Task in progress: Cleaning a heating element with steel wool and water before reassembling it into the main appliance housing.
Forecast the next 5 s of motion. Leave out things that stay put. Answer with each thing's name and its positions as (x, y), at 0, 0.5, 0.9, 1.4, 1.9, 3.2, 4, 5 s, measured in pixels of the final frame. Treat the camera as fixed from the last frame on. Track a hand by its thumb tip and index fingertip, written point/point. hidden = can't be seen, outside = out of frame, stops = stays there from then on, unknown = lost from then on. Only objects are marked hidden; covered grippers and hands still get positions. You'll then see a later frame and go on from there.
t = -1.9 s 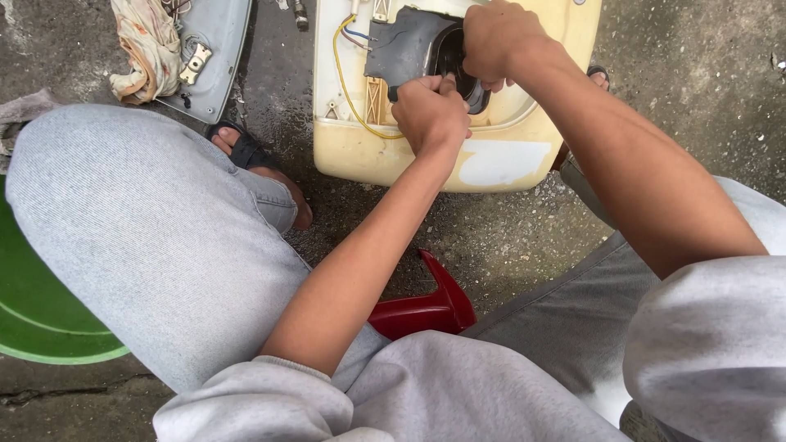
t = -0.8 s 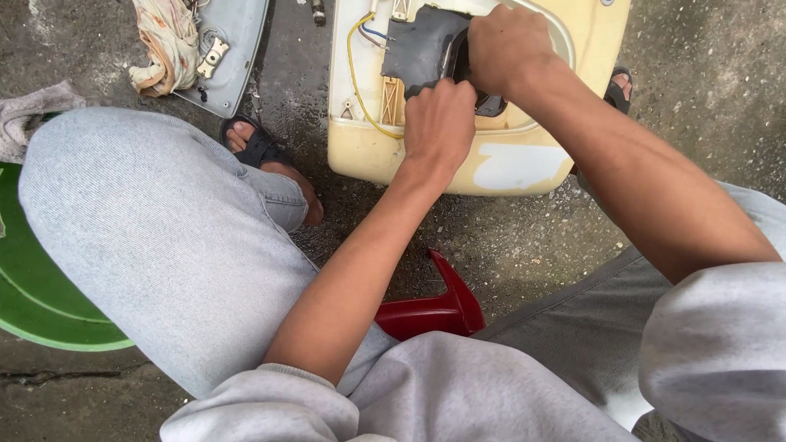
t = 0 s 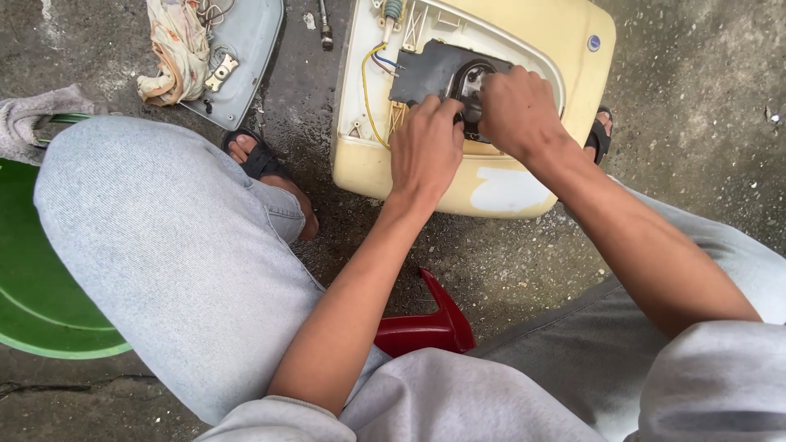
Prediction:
heating element with oval metal flange: (474, 88) (473, 100) (472, 108) (473, 107) (474, 108) (480, 89) (487, 98) (481, 100)
metal clamp bracket: (221, 71) (221, 71) (221, 71) (221, 71) (221, 71) (221, 71) outside (484, 112)
left hand: (460, 125)/(456, 107) (479, 73)/(481, 77) (467, 65)/(468, 80) (453, 63)/(467, 75) (464, 62)/(466, 68) (210, 79)/(201, 97) outside (467, 115)/(480, 96)
right hand: (500, 109)/(500, 108) (492, 111)/(494, 116) (492, 120)/(488, 107) (485, 103)/(493, 115) (492, 86)/(491, 85) (495, 71)/(497, 72) (502, 79)/(508, 79) (498, 86)/(496, 90)

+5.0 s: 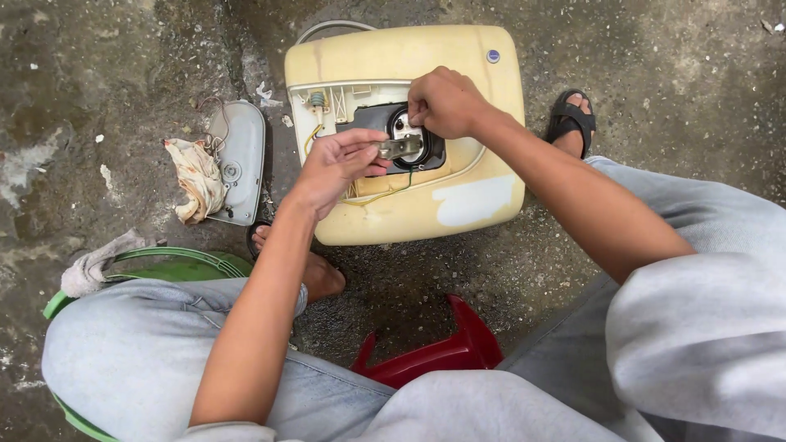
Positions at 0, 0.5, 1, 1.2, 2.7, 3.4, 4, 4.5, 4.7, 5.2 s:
metal clamp bracket: (399, 147) (417, 138) (411, 136) (410, 133) (420, 134) stops
left hand: (382, 156)/(388, 137) (392, 135)/(405, 127) (404, 143)/(391, 133) (400, 144)/(388, 129) (125, 116)/(112, 118) (224, 186)/(225, 188) (245, 191)/(245, 194) (225, 141)/(225, 141) (210, 48)/(209, 34) (413, 138)/(415, 131)

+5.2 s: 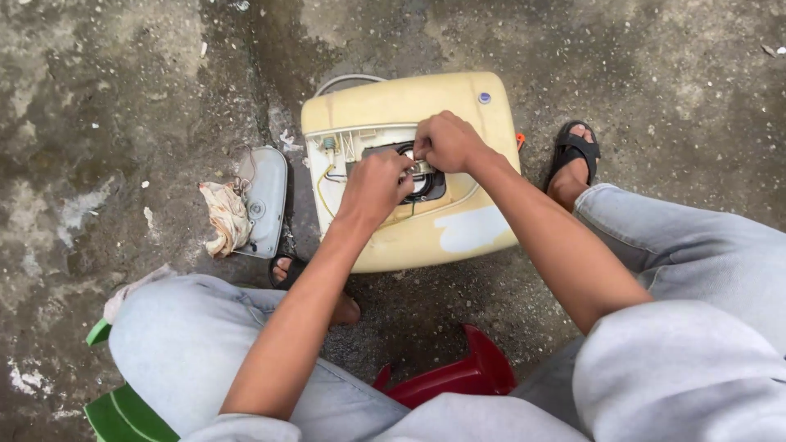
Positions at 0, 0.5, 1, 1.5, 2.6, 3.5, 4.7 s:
left hand: (408, 177)/(410, 170) (414, 171)/(412, 170) (406, 170)/(404, 169) (412, 173)/(407, 174) (419, 182)/(411, 167) (421, 193)/(405, 177) (427, 193)/(407, 174)
right hand: (418, 156)/(417, 155) (420, 159)/(421, 158) (421, 156)/(423, 160) (431, 154)/(427, 160) stops

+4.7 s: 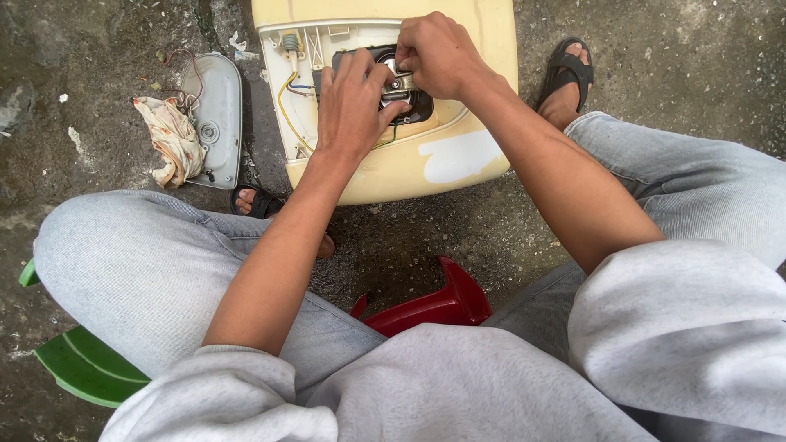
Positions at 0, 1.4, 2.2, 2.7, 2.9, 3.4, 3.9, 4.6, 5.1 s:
left hand: (406, 110)/(384, 84) (400, 86)/(373, 53) (401, 85)/(388, 85) (403, 84)/(387, 85) (402, 83)/(389, 88) (409, 102)/(397, 81) (423, 107)/(395, 89) (414, 98)/(380, 96) (389, 93)/(374, 74)

